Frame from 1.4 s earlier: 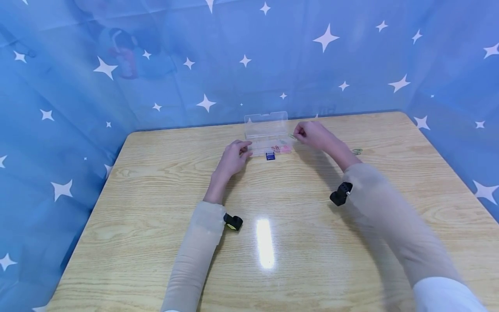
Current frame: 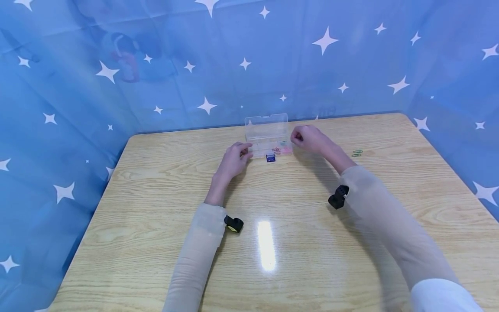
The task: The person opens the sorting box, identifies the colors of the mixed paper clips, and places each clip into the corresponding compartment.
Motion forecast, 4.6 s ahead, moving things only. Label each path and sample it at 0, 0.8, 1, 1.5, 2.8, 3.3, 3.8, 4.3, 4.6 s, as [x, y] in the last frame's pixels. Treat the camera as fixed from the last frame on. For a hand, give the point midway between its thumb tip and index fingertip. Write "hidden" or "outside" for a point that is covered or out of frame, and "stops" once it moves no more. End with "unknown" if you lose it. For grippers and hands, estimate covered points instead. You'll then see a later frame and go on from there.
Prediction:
green paper clip: [358, 151] [358, 151] [358, 151] [358, 151] [358, 151] [358, 151] [358, 151] [351, 145] [344, 143]
right hand: [299, 139] [316, 143] [321, 143] [335, 144] [366, 145] [369, 149] [370, 151] [362, 145] [355, 144]

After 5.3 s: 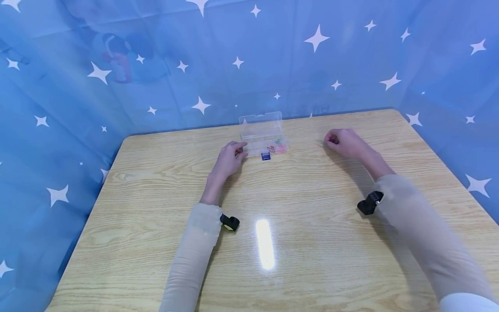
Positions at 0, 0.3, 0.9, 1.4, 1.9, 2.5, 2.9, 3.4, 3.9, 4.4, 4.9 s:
green paper clip: [320, 141] [310, 141] [290, 137] [281, 137] [279, 141] hidden hidden hidden hidden hidden hidden
right hand: [332, 142] [322, 142] [301, 137] [291, 136] [290, 137] [297, 139] [303, 141] [316, 143] [333, 142] [347, 143] [351, 148]

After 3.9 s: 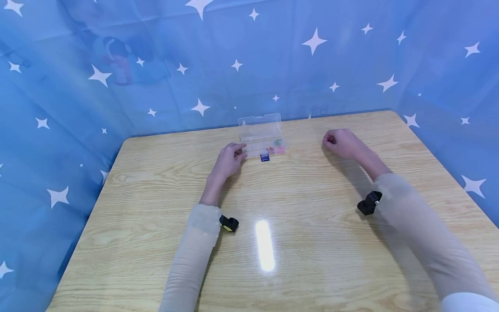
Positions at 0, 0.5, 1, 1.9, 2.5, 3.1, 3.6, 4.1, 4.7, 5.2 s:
green paper clip: [344, 153] [344, 153] [344, 153] [343, 150] [330, 148] [314, 147] [298, 143] [284, 138] [278, 139] [277, 142]
right hand: [331, 143] [345, 144] [349, 149] [354, 152] [342, 148] [326, 148] [310, 143] [296, 138] [288, 138] [287, 139]

